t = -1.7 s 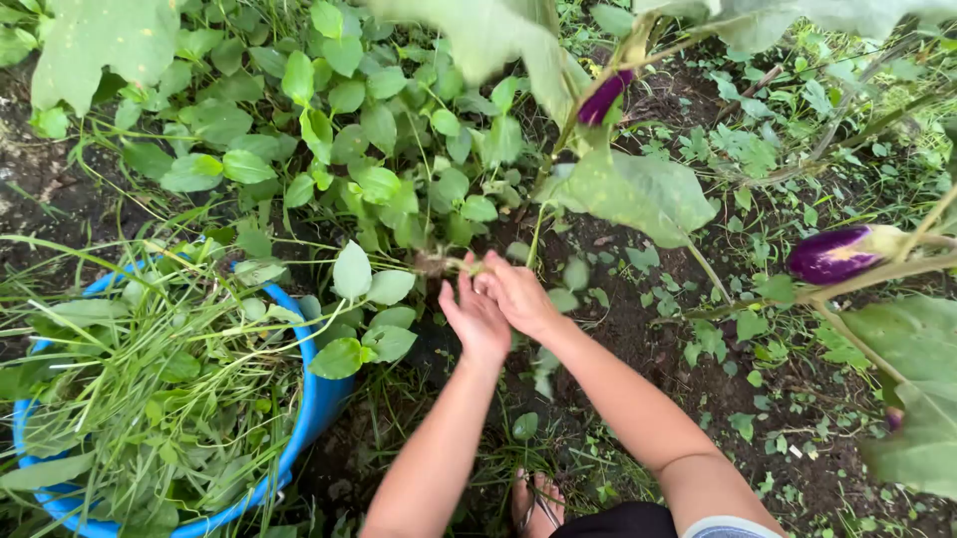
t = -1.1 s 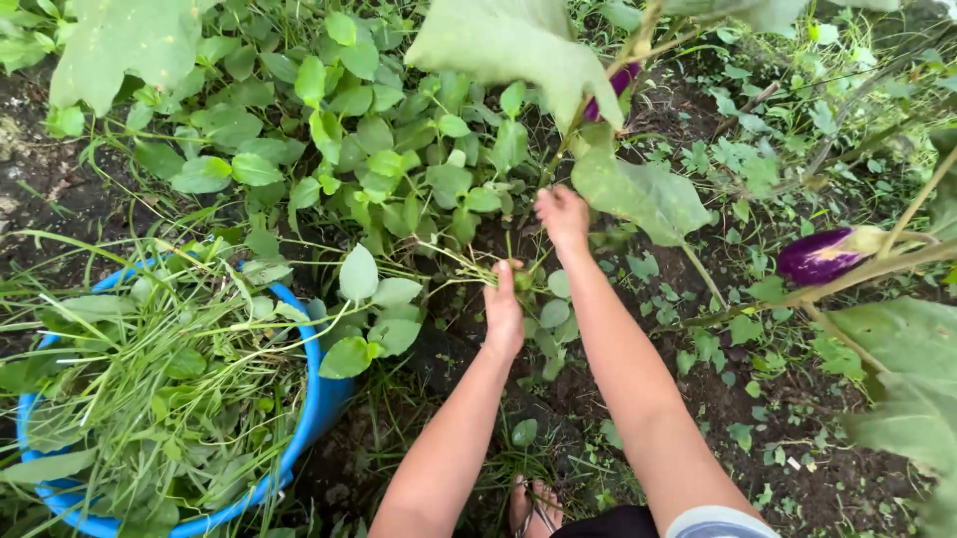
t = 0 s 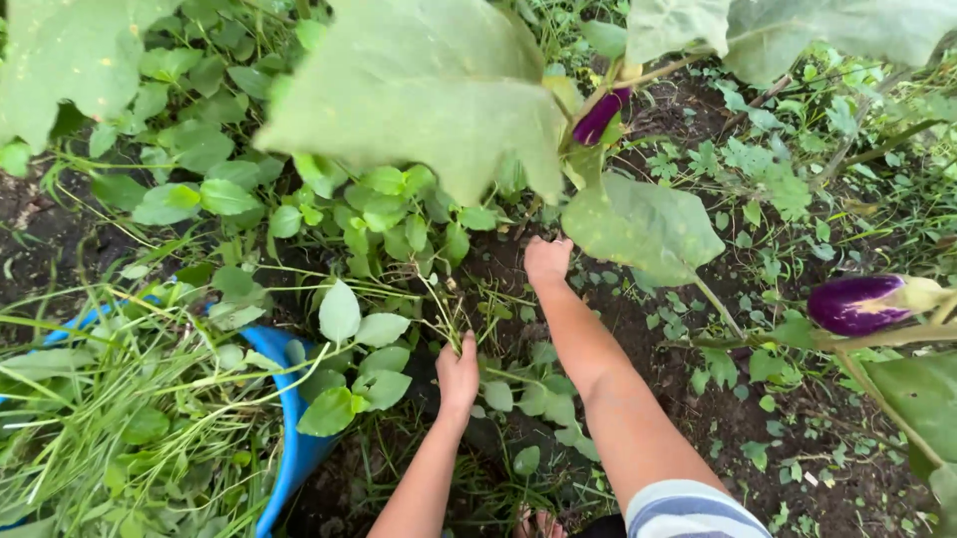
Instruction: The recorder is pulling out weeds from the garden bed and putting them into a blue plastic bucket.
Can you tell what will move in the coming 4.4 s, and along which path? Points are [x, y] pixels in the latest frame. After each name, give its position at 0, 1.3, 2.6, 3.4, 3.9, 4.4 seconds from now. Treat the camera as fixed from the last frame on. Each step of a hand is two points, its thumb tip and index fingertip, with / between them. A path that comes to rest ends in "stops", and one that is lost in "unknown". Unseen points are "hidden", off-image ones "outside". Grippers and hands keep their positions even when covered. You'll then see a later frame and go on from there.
bunch of thin-stemmed weeds with roots: [464, 356] [452, 338] stops
left hand: [470, 334]/[473, 349] [455, 320]/[457, 327] [447, 323]/[449, 328] stops
right hand: [538, 250]/[540, 245] [517, 305]/[515, 298] [470, 311]/[470, 313] [485, 305]/[484, 305] [477, 308]/[480, 299] [476, 310]/[475, 312]

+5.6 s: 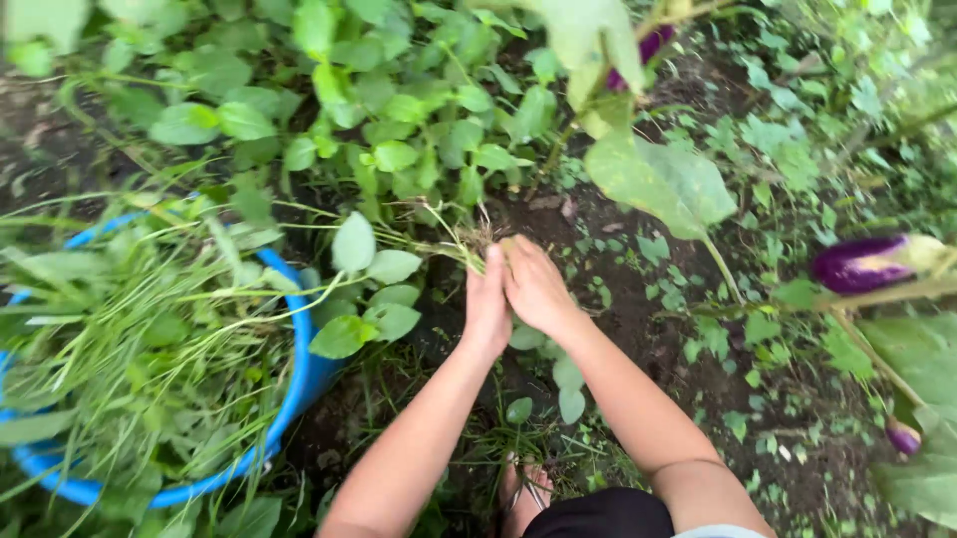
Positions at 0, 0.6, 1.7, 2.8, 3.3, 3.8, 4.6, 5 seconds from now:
bunch of thin-stemmed weeds with roots: [481, 269] [38, 219] [159, 331] [156, 343] [156, 343] [156, 343] [156, 343] hidden
branching weed with pale leaves: [434, 157] [434, 157] [434, 157] [474, 187] [490, 197] [452, 184] [544, 233] [304, 188]
left hand: [491, 245]/[493, 239] outside [269, 279]/[249, 215] [449, 297]/[450, 290] [448, 299]/[442, 286] [442, 249]/[454, 215] [512, 247]/[508, 244] [208, 199]/[206, 209]
right hand: [504, 262]/[505, 258] [144, 307]/[76, 248] [399, 245]/[397, 241] [461, 269]/[465, 269] [468, 279]/[474, 279] [467, 262]/[460, 258] [584, 334]/[599, 315] [323, 305]/[332, 276]

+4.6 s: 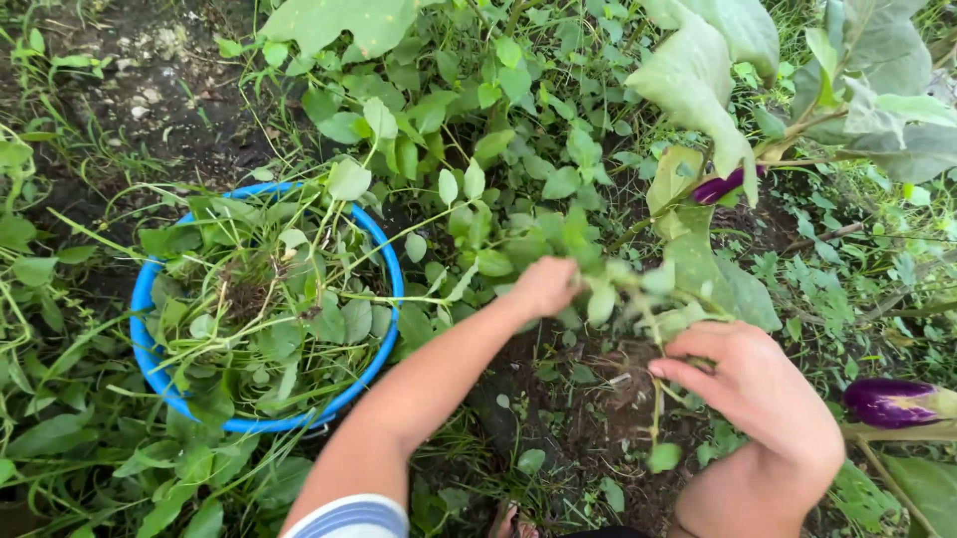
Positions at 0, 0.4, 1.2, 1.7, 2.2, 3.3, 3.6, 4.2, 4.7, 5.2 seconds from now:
branching weed with pale leaves: [616, 291] [458, 201] [255, 247] stops
large leafy weed with root clump: hidden hidden [480, 175] [464, 214] [459, 226] [496, 231] [506, 244] [506, 257] [530, 258] [452, 187]
left hand: [576, 298]/[572, 295] [386, 190]/[376, 197] [441, 278]/[459, 253] [455, 331]/[461, 317] [460, 320]/[460, 308] [454, 322]/[457, 306] [454, 316]/[458, 297] [461, 320]/[466, 304] [503, 289]/[492, 218] [245, 139]/[322, 85]
right hand: [657, 373]/[671, 362] [476, 288]/[487, 269] [492, 245]/[487, 253] [462, 264]/[454, 255] [459, 266]/[454, 256] [470, 272]/[472, 268] [469, 276]/[469, 269] [470, 276]/[468, 262] [514, 253]/[515, 245] [398, 107]/[405, 99]

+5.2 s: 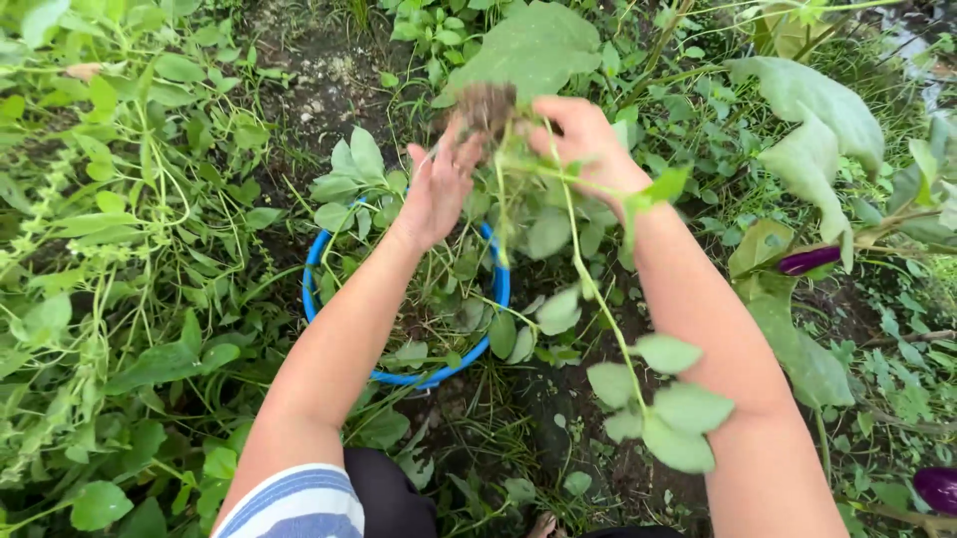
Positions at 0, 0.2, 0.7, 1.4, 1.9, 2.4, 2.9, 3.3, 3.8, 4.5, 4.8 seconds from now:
large leafy weed with root clump: [553, 202] [523, 157] [465, 198] [400, 222] [426, 276] [425, 271] [456, 263] [419, 273] [426, 249] stops
small leafy weed bunch: hidden hidden hidden hidden hidden hidden [648, 230] [648, 230] [616, 248] [613, 240] [618, 237]
left hand: [409, 143]/[460, 112] [433, 172]/[467, 125] [454, 182]/[443, 158] [350, 189]/[343, 158] [398, 307]/[410, 266] [413, 270]/[415, 234] [424, 214]/[464, 188] [420, 270]/[438, 262] [555, 307]/[551, 289] [550, 309]/[557, 297] [545, 310]/[551, 298]
right hand: [525, 136]/[528, 131] [492, 75]/[487, 73] [427, 162]/[433, 146] [437, 284]/[417, 249] [447, 354]/[437, 333] [454, 306]/[442, 273] [472, 314]/[464, 280] [593, 301]/[589, 290] [595, 275]/[603, 260] [585, 253]/[588, 258] [583, 251]/[584, 255]

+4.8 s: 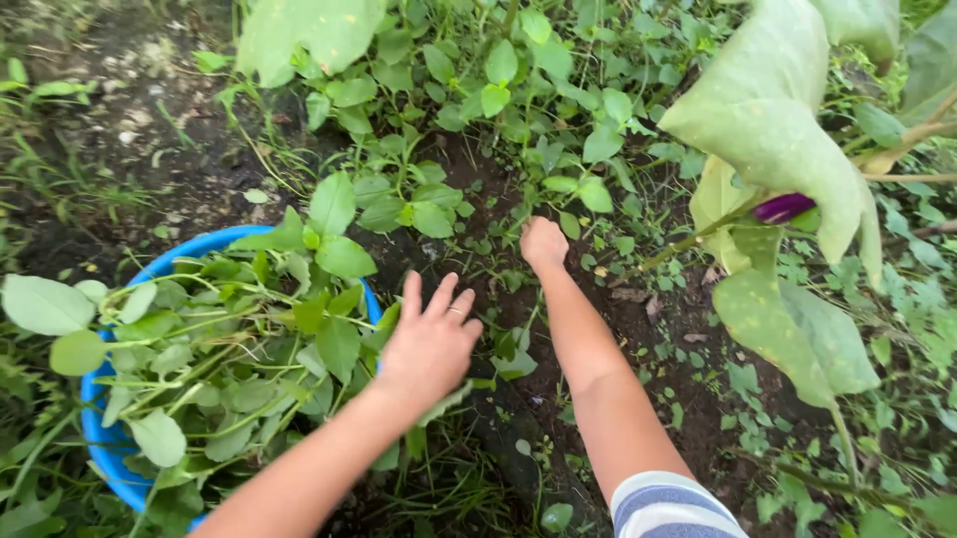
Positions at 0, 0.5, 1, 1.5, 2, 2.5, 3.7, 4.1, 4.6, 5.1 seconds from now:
small leafy weed bunch: [556, 206] [544, 209] [556, 214] [546, 190] [569, 210] [567, 247] [475, 333] [486, 337] [479, 340] [467, 338]
left hand: [464, 351]/[471, 330] [510, 356]/[507, 325] [497, 359]/[487, 323] [501, 359]/[493, 326] [501, 354]/[492, 326] [501, 355]/[491, 325] [473, 322]/[470, 317] [490, 332]/[483, 320] [484, 331]/[479, 320] [474, 332]/[470, 323]
right hand: [524, 225]/[527, 228] [523, 235]/[526, 237] [524, 239]/[527, 242] [522, 225]/[509, 196] [532, 230]/[531, 231] [530, 246]/[540, 254] [573, 284]/[578, 272] [575, 278]/[580, 277] [572, 287]/[566, 293] [584, 259]/[590, 242]

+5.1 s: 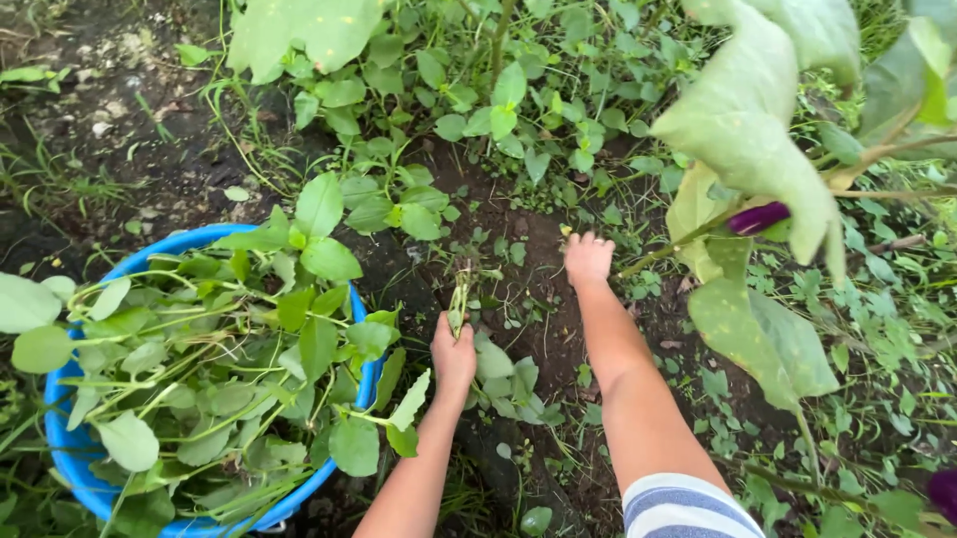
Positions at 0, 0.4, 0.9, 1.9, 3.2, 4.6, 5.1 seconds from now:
small leafy weed bunch: [464, 329] [457, 329] [458, 325] [443, 321] [437, 324] [467, 322] [588, 352]
left hand: [467, 326]/[464, 317] [464, 324]/[459, 317] [465, 322]/[459, 315] [446, 313]/[442, 306] [448, 320]/[442, 312] [474, 320]/[473, 315] [596, 352]/[599, 344]
right hand: [574, 258]/[580, 241] [579, 252]/[576, 251] [496, 232]/[522, 231] [494, 237]/[496, 240] [448, 271]/[432, 247] [493, 302]/[489, 288] [673, 370]/[680, 355]

